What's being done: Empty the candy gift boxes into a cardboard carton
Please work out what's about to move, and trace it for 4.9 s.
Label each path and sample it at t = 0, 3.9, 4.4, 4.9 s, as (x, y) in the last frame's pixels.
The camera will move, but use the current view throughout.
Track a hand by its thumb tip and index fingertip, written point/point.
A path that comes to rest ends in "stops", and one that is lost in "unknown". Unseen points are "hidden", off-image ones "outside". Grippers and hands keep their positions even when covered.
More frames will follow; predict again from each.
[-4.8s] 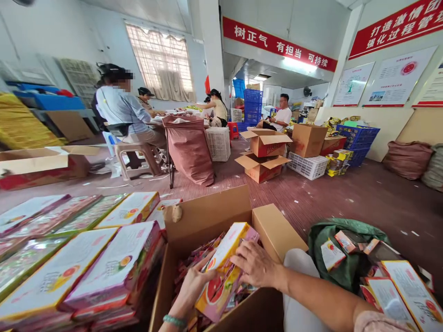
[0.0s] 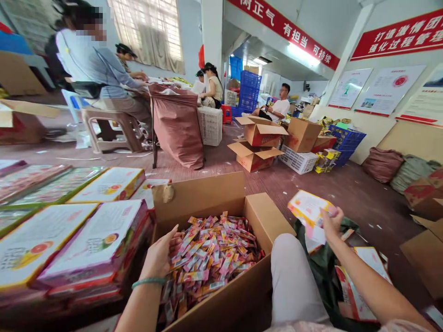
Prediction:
left hand: (178, 228)/(181, 235) (176, 244)/(180, 251) (181, 242)/(180, 252) (182, 241)/(183, 248)

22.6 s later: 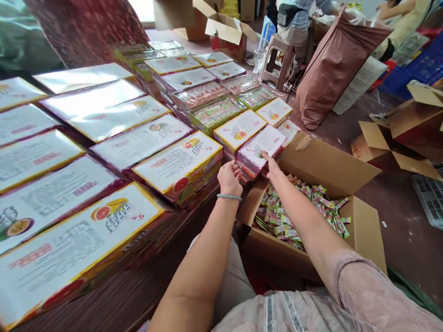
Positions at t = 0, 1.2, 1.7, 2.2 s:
pink passion fruit candy box: (262, 148) (266, 150) (278, 166) (303, 189)
left hand: (233, 162)/(231, 164) (233, 162)/(230, 164) (257, 161)/(256, 168) (301, 189)/(302, 166)
right hand: (260, 150)/(262, 159) (249, 149)/(272, 145) (281, 170)/(283, 154) (316, 193)/(302, 180)

